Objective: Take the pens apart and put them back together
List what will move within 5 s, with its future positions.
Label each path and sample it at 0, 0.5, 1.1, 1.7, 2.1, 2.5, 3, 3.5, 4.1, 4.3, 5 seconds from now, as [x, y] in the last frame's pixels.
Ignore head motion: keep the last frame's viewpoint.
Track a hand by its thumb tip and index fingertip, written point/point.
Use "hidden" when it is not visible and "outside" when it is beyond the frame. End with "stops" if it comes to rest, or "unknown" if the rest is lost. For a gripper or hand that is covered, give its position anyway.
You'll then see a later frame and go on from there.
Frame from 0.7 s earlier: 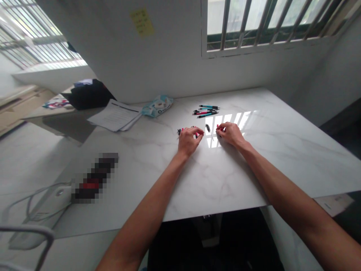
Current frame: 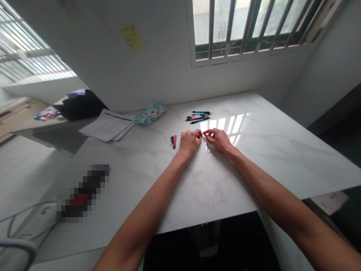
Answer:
red pen barrel: [207, 136] [205, 139] [203, 137] [199, 142] stops
teal pen barrel: [199, 121] [199, 121] [199, 121] [199, 121] [199, 122] [194, 128] [186, 140] [188, 141] [188, 143] [187, 144] [184, 149]
left hand: [201, 138]/[202, 137] [200, 139]/[199, 134] [174, 140]/[175, 136] [180, 144]/[183, 141] [178, 144]/[181, 142] [179, 142]/[180, 136] [185, 142]/[188, 139] [188, 143]/[190, 141] [188, 142]/[192, 146] [187, 140]/[191, 147] [188, 144]/[187, 154]
right hand: [207, 136]/[204, 134] [207, 136]/[204, 134] [206, 136]/[202, 135] [213, 127]/[209, 123] [211, 120]/[210, 119] [205, 121]/[206, 123] [195, 132]/[202, 141] [198, 132]/[205, 142] [194, 135]/[199, 137] [194, 135]/[195, 134] [194, 136]/[195, 128]

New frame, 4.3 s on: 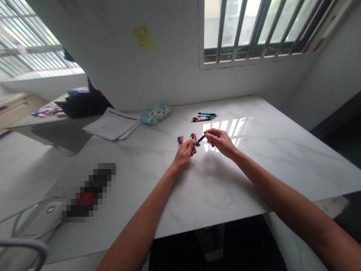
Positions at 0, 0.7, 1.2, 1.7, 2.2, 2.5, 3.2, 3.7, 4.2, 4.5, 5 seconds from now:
left hand: [198, 140]/[200, 147] [199, 143]/[196, 153] [198, 145]/[194, 154] [201, 142]/[202, 148] [200, 141]/[199, 151] [200, 141]/[199, 152] [196, 140]/[196, 146] [200, 143]/[197, 147] [206, 149]/[201, 151] [205, 153]/[200, 151] [205, 153]/[201, 151]
right hand: [205, 135]/[205, 134] [206, 136]/[206, 128] [206, 137]/[206, 125] [204, 138]/[204, 130] [204, 138]/[203, 133] [208, 133]/[209, 128] [218, 129]/[215, 127] [200, 138]/[213, 139] [196, 141]/[201, 142] [197, 143]/[196, 139] [198, 144]/[194, 135]

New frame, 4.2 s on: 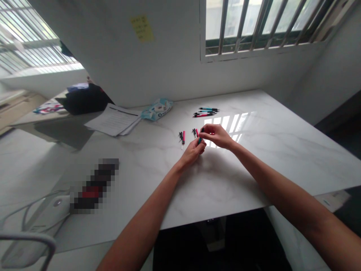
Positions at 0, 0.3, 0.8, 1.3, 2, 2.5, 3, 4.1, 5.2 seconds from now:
teal pen barrel: [200, 140] [198, 141] [198, 142] [198, 140] [200, 143] [199, 141] [198, 141] [191, 138] [182, 137]
black pen grip section: hidden hidden hidden hidden [211, 115] [223, 127] [221, 126] hidden [221, 128]
thin pen ink refill: hidden hidden hidden hidden [202, 133] [202, 131] [200, 130] hidden [189, 135]
left hand: [208, 144]/[203, 146] [207, 148]/[202, 146] [207, 148]/[203, 146] [206, 148]/[201, 146] [208, 150]/[202, 147] [208, 149]/[201, 146] [207, 148]/[200, 146] [202, 136]/[201, 137] [196, 134]/[192, 133]
right hand: [198, 135]/[203, 136] [199, 138]/[198, 134] [199, 139]/[196, 130] [199, 137]/[196, 127] [211, 117]/[209, 107] [223, 126]/[223, 122] [222, 124]/[221, 122] [210, 121]/[210, 121] [235, 123]/[233, 122]

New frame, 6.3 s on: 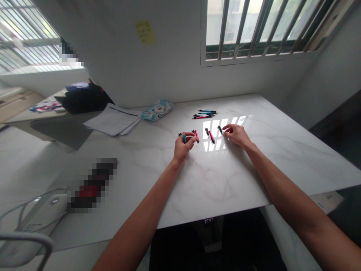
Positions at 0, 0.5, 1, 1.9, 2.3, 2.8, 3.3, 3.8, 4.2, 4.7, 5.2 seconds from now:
teal pen barrel: [184, 139] [186, 139] [190, 141] [189, 141] [189, 141] [190, 142] [190, 142] [190, 142] [189, 141] [191, 144] [198, 137]
thin pen ink refill: [191, 137] [194, 139] [196, 142] hidden hidden hidden [198, 143] [220, 132] [221, 133] [224, 136] [224, 136]
left hand: [199, 137]/[195, 137] [201, 139]/[198, 137] [205, 143]/[200, 138] [204, 142]/[199, 137] [205, 143]/[200, 138] [205, 143]/[201, 137] [206, 143]/[201, 138] [204, 142]/[200, 137] [202, 140]/[199, 136] [196, 134]/[197, 130] [195, 134]/[194, 133]
right hand: [226, 133]/[223, 129] [224, 131]/[221, 129] [201, 147]/[198, 143] [222, 136]/[224, 133] [224, 135]/[223, 132] [209, 143]/[205, 134] [201, 147]/[198, 143] [217, 131]/[212, 127] [220, 130]/[216, 127] [198, 145]/[200, 142] [200, 139]/[203, 137]

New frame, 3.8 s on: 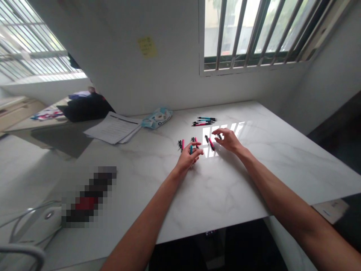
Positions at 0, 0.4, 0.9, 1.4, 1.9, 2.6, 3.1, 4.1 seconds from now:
teal pen barrel: [191, 150] [189, 149] [192, 152] [199, 144] [209, 137] [231, 133] [226, 137] [225, 140]
left hand: [205, 149]/[201, 145] [202, 148]/[199, 144] [196, 142]/[197, 137] [196, 142]/[194, 141] [204, 149]/[202, 147] [203, 149]/[200, 148] stops
right hand: [217, 138]/[213, 134] [221, 137]/[216, 133] [199, 153]/[201, 149] [201, 147]/[204, 145] [215, 133]/[213, 130] [232, 137]/[232, 134] [230, 139]/[231, 138] [227, 140]/[225, 140]

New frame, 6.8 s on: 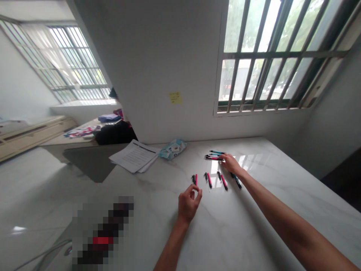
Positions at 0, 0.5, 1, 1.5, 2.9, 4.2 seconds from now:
red pen with black grip: [216, 159] [212, 158] [208, 192] [209, 189] [204, 185] [220, 188]
left hand: [201, 190]/[198, 195] [197, 189]/[196, 194] [207, 193]/[207, 183] [208, 192]/[210, 192] [203, 185]/[205, 188] [223, 191]/[220, 190]
right hand: [222, 162]/[218, 159] [221, 159]/[218, 159] [217, 180]/[214, 182] [216, 182]/[217, 186] [239, 167]/[236, 164] [219, 186]/[223, 187]

